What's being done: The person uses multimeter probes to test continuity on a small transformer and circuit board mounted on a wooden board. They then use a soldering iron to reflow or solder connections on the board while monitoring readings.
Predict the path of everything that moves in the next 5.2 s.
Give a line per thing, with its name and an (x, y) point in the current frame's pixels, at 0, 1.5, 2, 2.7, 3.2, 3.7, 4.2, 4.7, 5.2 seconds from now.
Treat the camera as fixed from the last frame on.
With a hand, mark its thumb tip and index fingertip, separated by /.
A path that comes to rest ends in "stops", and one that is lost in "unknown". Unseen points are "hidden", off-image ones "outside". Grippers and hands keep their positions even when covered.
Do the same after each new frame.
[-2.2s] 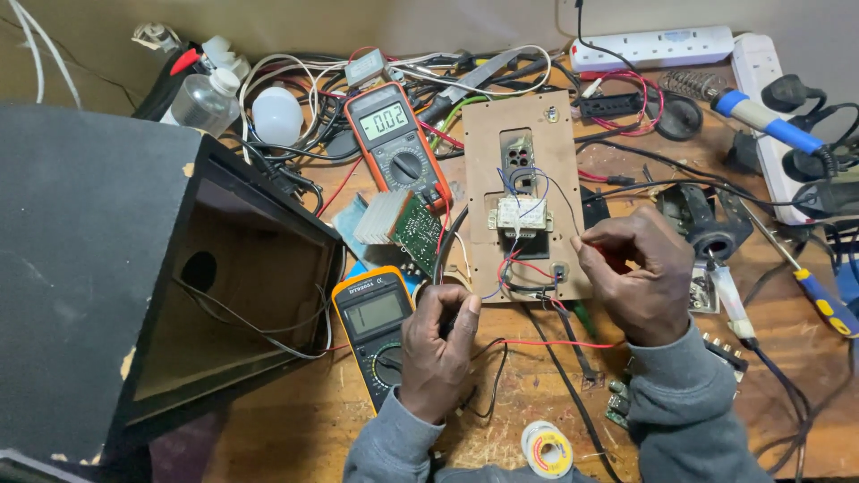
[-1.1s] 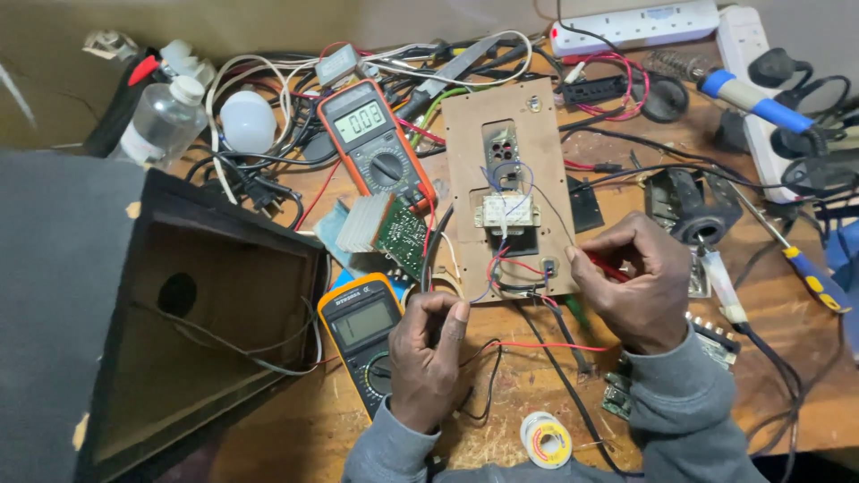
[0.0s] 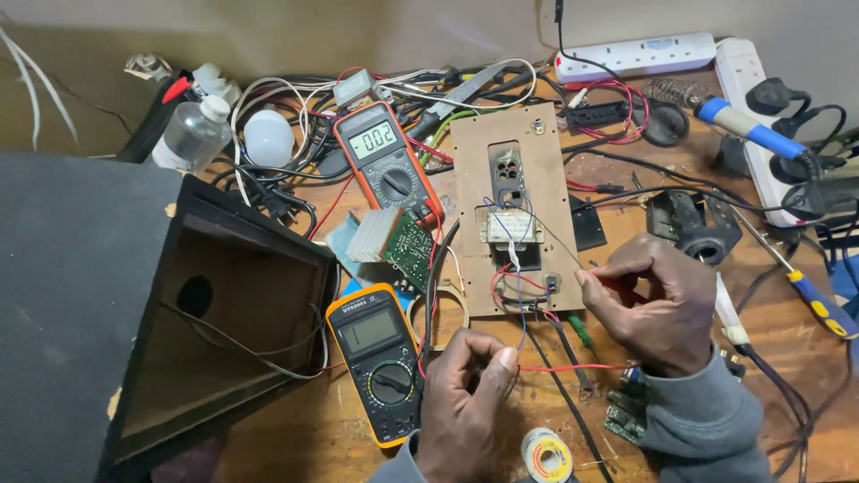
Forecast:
red multimeter probe: (617, 288) hidden hidden (565, 291) (559, 261) (567, 253) (587, 267) (607, 282) (628, 297)
black multimeter probe: (474, 380) (400, 392) (395, 387) (448, 399) (488, 408) (476, 404) (449, 391) (444, 389) (398, 355)
left hand: (509, 352)/(505, 367) (399, 350)/(408, 360) (389, 347)/(401, 355) (450, 350)/(459, 365) (498, 365)/(499, 378) (480, 364)/(484, 378) (449, 357)/(453, 370) (449, 350)/(453, 361) (423, 349)/(438, 349)
right hand: (581, 268)/(605, 281) (588, 246)/(613, 263) (588, 240)/(604, 239) (530, 277)/(510, 281) (517, 254)/(538, 276) (531, 237)/(530, 269) (469, 240)/(524, 199) (483, 241)/(525, 209) (610, 295)/(585, 259)

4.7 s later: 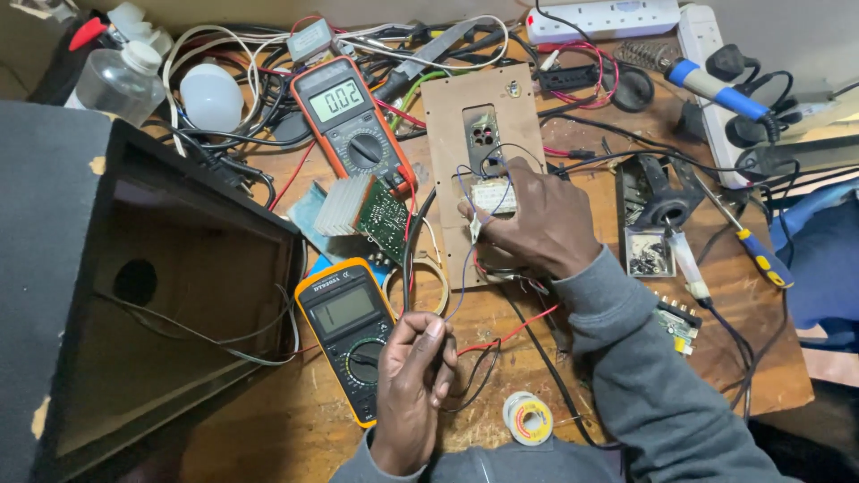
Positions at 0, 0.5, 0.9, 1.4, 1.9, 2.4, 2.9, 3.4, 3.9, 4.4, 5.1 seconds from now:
brown wooden panel: (486, 170) (486, 170) (486, 170) (493, 165) (507, 174) (503, 179) (500, 176) stops
red multimeter probe: (595, 244) (615, 258) (595, 267) (582, 268) (615, 267) (598, 272) (588, 236) (565, 213) (550, 214) (577, 217) (534, 214)
black multimeter probe: (435, 362) (392, 330) (410, 291) (428, 252) (442, 222) (446, 188) (460, 225) (462, 220) (460, 221) hidden hidden
left hand: (438, 323)/(442, 334) (419, 321)/(433, 321) (483, 236)/(469, 198) (545, 219)/(473, 174) (484, 192)/(473, 206) (503, 219)/(477, 193) (505, 216)/(479, 205) (508, 211)/(479, 196) (508, 212)/(473, 198) (508, 214)/(474, 205) (517, 216)/(479, 200)
right hand: (466, 208)/(506, 174) (598, 256)/(571, 223) (571, 269)/(568, 247) (547, 270)/(563, 263) (573, 263)/(584, 259) (566, 268)/(572, 251) (547, 237)/(554, 222) (536, 208)/(534, 208) (529, 212)/(528, 212) (529, 213)/(529, 210) (527, 221)/(531, 219)

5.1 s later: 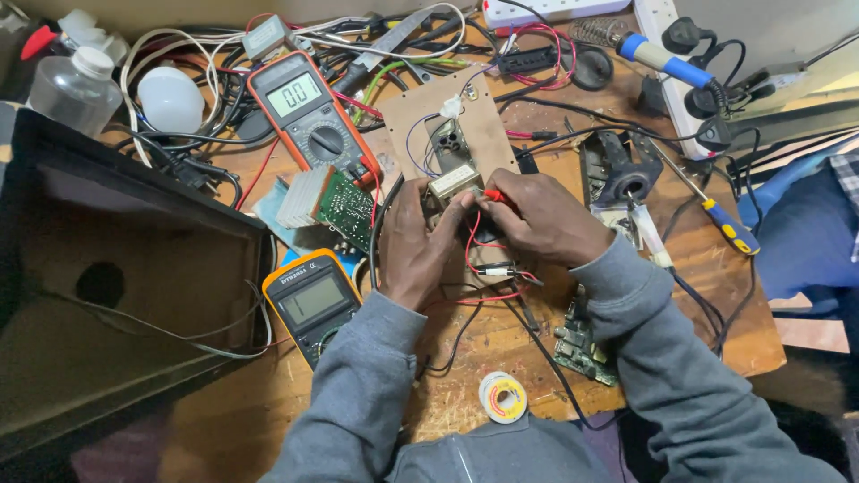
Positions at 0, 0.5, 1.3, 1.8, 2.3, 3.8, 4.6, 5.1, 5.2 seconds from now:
small transformer with wires: (454, 182) (449, 177) (456, 186) (484, 216) (486, 219) (475, 212) stops
red multimeter probe: (495, 196) (506, 223) (590, 231) (566, 249) (563, 244) (526, 206) (561, 279) (551, 281) (553, 283)
left hand: (471, 196)/(437, 184) (460, 189)/(429, 178) (469, 202)/(440, 183) (494, 239)/(461, 201) (496, 239)/(464, 200) (442, 250)/(437, 214) (492, 267)/(494, 253) (492, 265)/(491, 260) (493, 265)/(490, 262)
right hand: (488, 202)/(493, 201) (483, 235)/(493, 240) (570, 230)/(557, 225) (550, 247)/(544, 227) (548, 246)/(540, 233) (493, 224)/(485, 186) (522, 285)/(528, 257) (521, 279)/(524, 266) (521, 282)/(524, 268)

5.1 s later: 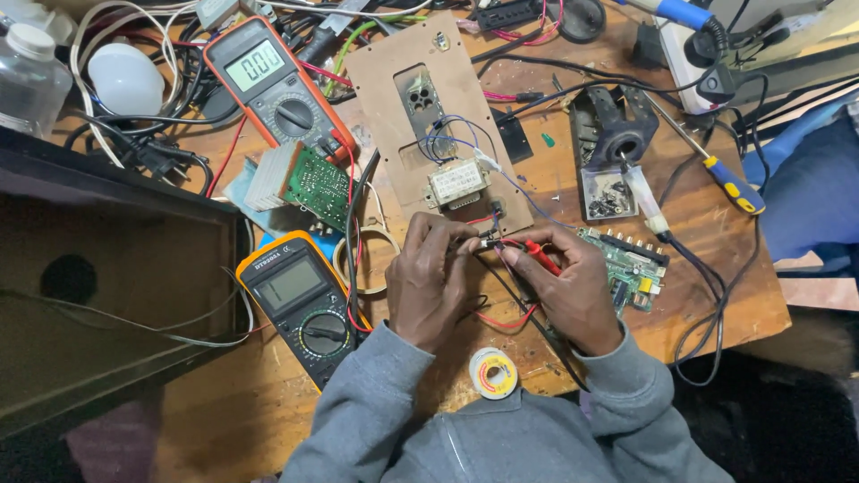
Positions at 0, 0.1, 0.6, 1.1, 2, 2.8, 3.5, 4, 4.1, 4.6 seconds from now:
red multimeter probe: (538, 254) (541, 256) (547, 253) (538, 256) (535, 251) (525, 246) (525, 248) (525, 242) (529, 246) (550, 246)
black multimeter probe: hidden hidden hidden hidden hidden hidden (443, 263) (448, 269) (446, 264) (426, 268)
left hand: (473, 240)/(472, 235) (474, 240)/(471, 237) (496, 251)/(503, 235) (484, 241)/(484, 237) (482, 256)/(498, 240) (475, 245)/(483, 239) (471, 244)/(470, 237) (475, 250)/(475, 248) (472, 246)/(474, 244) (453, 246)/(457, 237)
right hand: (506, 253)/(510, 239) (507, 257)/(510, 241) (508, 252)/(511, 234) (505, 250)/(521, 226) (496, 250)/(503, 237) (497, 246)/(501, 254) (489, 249)/(487, 242) (491, 244)/(492, 245) (493, 249)/(495, 247) (520, 250)/(522, 236)

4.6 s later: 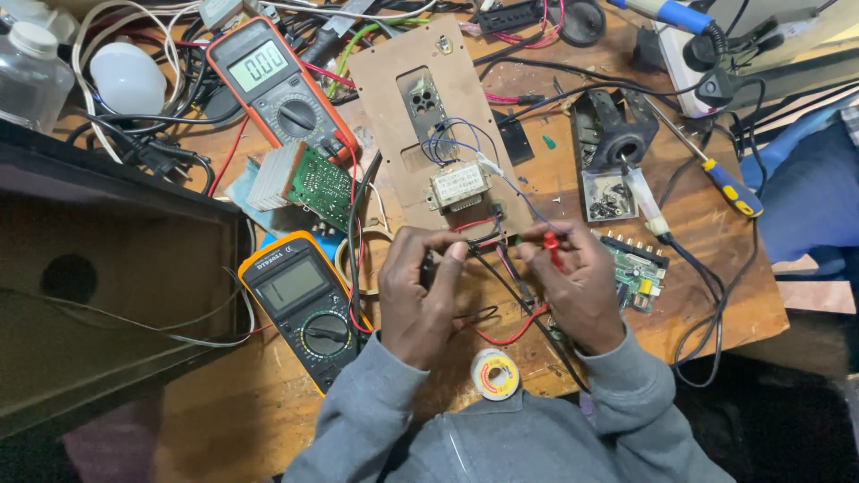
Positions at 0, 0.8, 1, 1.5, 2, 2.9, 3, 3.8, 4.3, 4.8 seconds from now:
red multimeter probe: (552, 247) (511, 265) stops
black power plug: (717, 89) (717, 89) (717, 89) (726, 87) (729, 80) (701, 137) (687, 145) (674, 145) stops
left hand: (457, 246)/(460, 237) (443, 278)/(419, 228) (450, 281)/(427, 234) (444, 281)/(431, 236) (444, 275)/(430, 235) (441, 275)/(429, 234) (442, 274)/(429, 233) (498, 251)/(508, 225) (483, 240)/(487, 230) (465, 208)/(469, 206)
right hand: (522, 251)/(524, 237) (518, 195)/(514, 171) (543, 202)/(530, 180) (694, 100)/(734, 70) (694, 98)/(728, 70) (672, 157)/(691, 121) (664, 164)/(679, 123) (506, 253)/(507, 242) (501, 232)/(495, 231) (492, 208)/(488, 196)

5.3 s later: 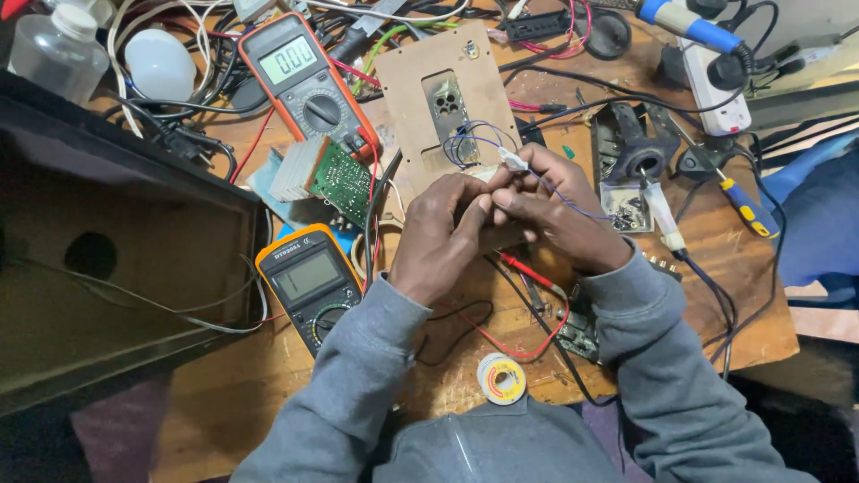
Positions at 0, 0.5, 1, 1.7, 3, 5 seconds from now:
left hand: (485, 198)/(491, 195) (530, 226)/(492, 234) (496, 206)/(451, 241) (491, 220)/(492, 206) (495, 244)/(494, 232) (499, 407)/(507, 360)
right hand: (494, 195)/(500, 181) (485, 187)/(500, 174) (497, 189)/(528, 175) (534, 194)/(518, 192) (561, 227)/(564, 211) (796, 452)/(845, 470)

